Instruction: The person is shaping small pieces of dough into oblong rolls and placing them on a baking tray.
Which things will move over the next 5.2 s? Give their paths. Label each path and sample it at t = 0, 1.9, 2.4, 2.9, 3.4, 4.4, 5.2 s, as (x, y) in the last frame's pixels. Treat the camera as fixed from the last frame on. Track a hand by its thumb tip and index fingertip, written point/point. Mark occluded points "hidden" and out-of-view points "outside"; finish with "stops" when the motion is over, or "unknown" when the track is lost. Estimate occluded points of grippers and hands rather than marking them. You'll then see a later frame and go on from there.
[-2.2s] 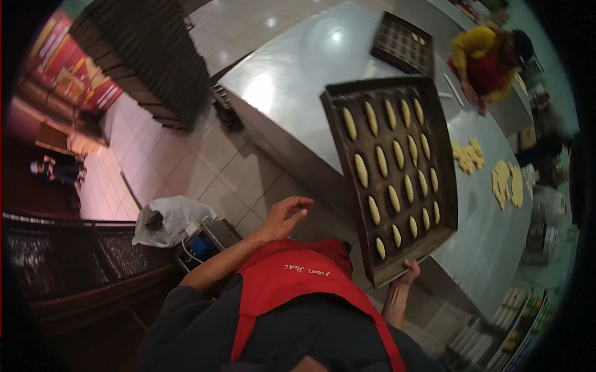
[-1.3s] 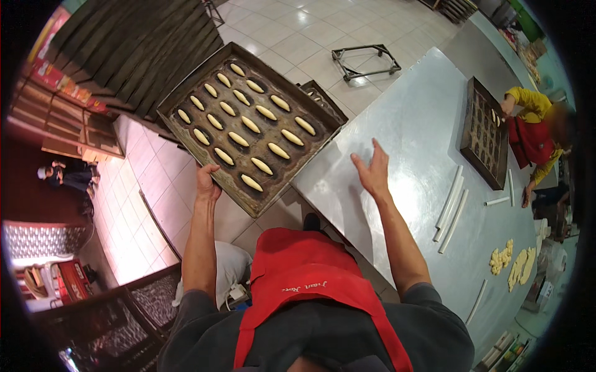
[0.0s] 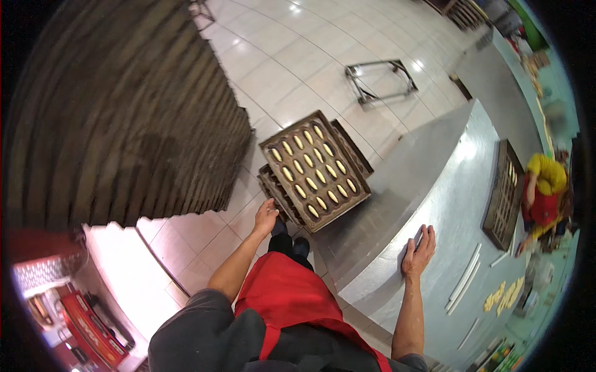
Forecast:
dark baking tray with oval marks: hidden hidden (396, 367) (416, 358) (438, 362) (433, 340) (454, 347)
white rolling pin: hidden hidden (455, 362) (455, 362) (455, 362) (467, 312) (473, 303)
pile of small dough pieces: (492, 301) (492, 301) (492, 301) (492, 301) (492, 301) (492, 301) (475, 287)

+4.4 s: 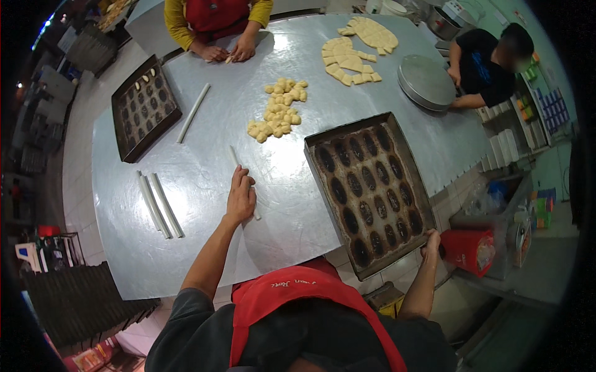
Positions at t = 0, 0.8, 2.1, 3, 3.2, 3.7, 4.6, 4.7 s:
dark baking tray with oval marks: (371, 193) (325, 197) stops
white rolling pin: (245, 182) (229, 172) (229, 172) (180, 240) (190, 234) (220, 208) (270, 194) (268, 194)
bunch of three white rolling pins: (159, 205) (159, 205) (159, 205) (169, 224) (181, 224) (191, 229) (144, 193) (143, 194)
pile of small dough pieces: (275, 121) (272, 125) (188, 190) (164, 199) stops
left hand: (250, 189)/(252, 182) (262, 131)/(260, 131) (176, 202)/(152, 193) (184, 227)/(186, 219) (188, 219)/(199, 215) (208, 221)/(203, 217) (155, 198)/(146, 195) (155, 201)/(145, 198)
right hand: (431, 227)/(427, 228) (275, 112)/(285, 117) (209, 176)/(213, 157) (186, 237)/(191, 233) (200, 237)/(206, 229) (234, 231)/(251, 210) (297, 213)/(302, 205) (295, 213)/(300, 203)

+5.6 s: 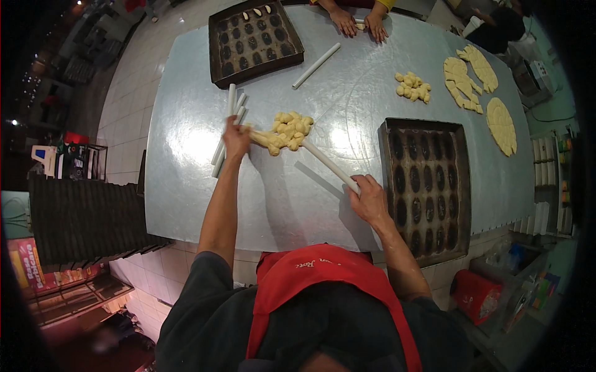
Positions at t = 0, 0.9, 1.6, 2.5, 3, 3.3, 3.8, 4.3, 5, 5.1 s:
white rolling pin: (332, 167) (316, 183) (297, 189) (342, 181) (342, 181) (342, 181) (342, 181) (310, 196) (339, 160) (339, 160)
small dough piece: (252, 135) (299, 205) (292, 195) (287, 212) (294, 211) (298, 210) (385, 144) (393, 145) stops
small dough piece: hidden hidden hidden hidden hidden (265, 156) (249, 201) (297, 189) (297, 201) (296, 201)
left hand: (247, 127)/(238, 117) (224, 154)/(211, 144) (279, 172)/(274, 147) (278, 236)/(287, 221) (272, 139)/(262, 131) (265, 162)/(271, 148) (254, 200)/(246, 197) (288, 185)/(283, 160) (294, 218)/(295, 198) (294, 225)/(296, 206)
right hand: (351, 189)/(354, 177) (331, 204)/(334, 195) (306, 187)/(304, 174) (301, 217)/(299, 206) (278, 188)/(288, 172) (306, 215)/(309, 208) (384, 154)/(388, 148) (307, 199)/(304, 188) (309, 212)/(303, 200) (307, 214)/(300, 204)

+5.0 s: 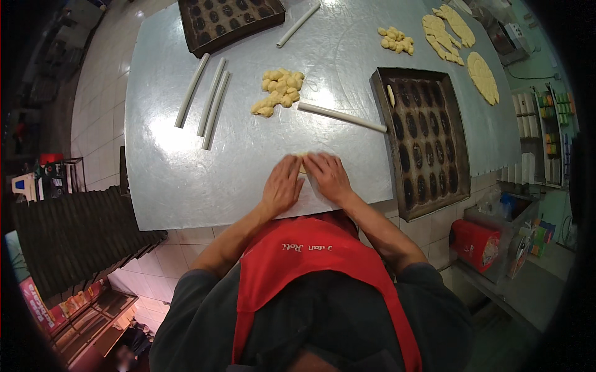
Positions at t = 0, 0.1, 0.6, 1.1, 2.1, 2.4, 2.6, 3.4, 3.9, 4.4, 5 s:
white rolling pin: (343, 117) (343, 117) (343, 117) (343, 117) (343, 117) (343, 117) (343, 117) (336, 137) (313, 170) (328, 116) (328, 116)
small dough piece: (302, 161) (301, 162) (311, 152) (322, 142) (406, 94) stops
small dough piece: hidden hidden hidden (252, 157) (299, 142) (277, 153) (259, 155) (298, 154) (299, 156) (299, 158) hidden
small dough piece: hidden hidden hidden (240, 168) (254, 137) (250, 136) (250, 136) (250, 136) (250, 136) (250, 136) (259, 135)
small dough piece: hidden hidden hidden (254, 150) (312, 141) (300, 149) (311, 138) (330, 75) stops
left hand: (301, 180)/(299, 158) (302, 187)/(301, 167) (280, 110)/(266, 105) (242, 174)/(241, 157) (259, 156)/(251, 129) (274, 155)/(274, 147) (261, 157)/(258, 151) (295, 160)/(276, 142) (295, 177)/(291, 151) (301, 184)/(299, 168) (266, 136)/(259, 125)
right hand: (315, 172)/(307, 159) (314, 174)/(306, 164) (283, 145)/(291, 125) (333, 144)/(334, 139) (303, 145)/(297, 134) (298, 151)/(294, 147) (308, 139)/(302, 134) (339, 142)/(338, 132) (318, 172)/(319, 157) (311, 169)/(307, 162) (279, 150)/(281, 130)

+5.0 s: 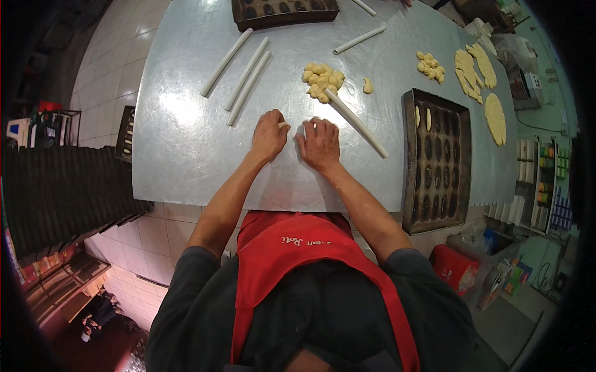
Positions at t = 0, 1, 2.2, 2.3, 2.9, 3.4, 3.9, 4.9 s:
white rolling pin: (357, 123) (350, 117) (345, 115) stops
small dough piece: (282, 126) (310, 145) (312, 153) (309, 154) (359, 125) (398, 104) (445, 118) (445, 118)
small dough piece: hidden hidden hidden hidden (300, 74) (244, 89) (301, 151) (317, 153)
left hand: (287, 128)/(282, 116) (311, 150)/(302, 137) (312, 176)/(315, 158) (311, 174)/(313, 156) (299, 73)/(299, 66) (252, 87)/(244, 80) (303, 148)/(298, 135) (317, 161)/(315, 138)
right hand: (298, 144)/(304, 125) (361, 126)/(367, 114) (319, 158)/(316, 149) (315, 152)/(314, 145) (293, 156)/(301, 139) (409, 112)/(413, 109) (369, 120)/(375, 107) (327, 155)/(325, 139)

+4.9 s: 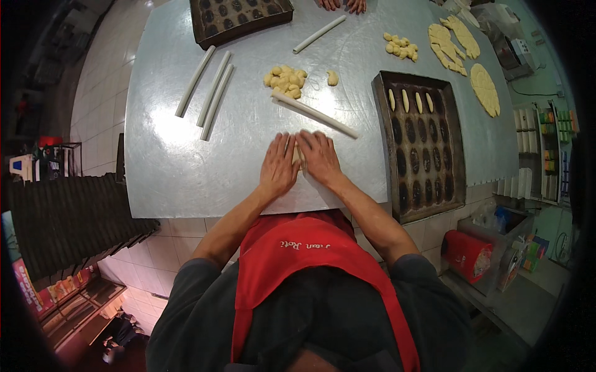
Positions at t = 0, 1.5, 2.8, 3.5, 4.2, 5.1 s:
white rolling pin: (315, 114) (315, 114) (300, 142) (313, 103) (313, 103) (307, 149)
small dough piece: (298, 154) (440, 77) (437, 101) stops
small dough piece: hidden (217, 163) (300, 158) (315, 146) (331, 134) (397, 129)
small dough piece: hidden hidden hidden hidden (225, 76) (304, 144)
left hand: (296, 163)/(291, 140) (220, 157)/(215, 151) (298, 173)/(299, 147) (248, 134)/(248, 124) (231, 77)/(223, 74) (292, 140)/(290, 114)
right hand: (307, 156)/(302, 140) (438, 86)/(443, 84) (316, 156)/(318, 147) (276, 176)/(282, 148) (343, 141)/(344, 136) (318, 147)/(317, 137)

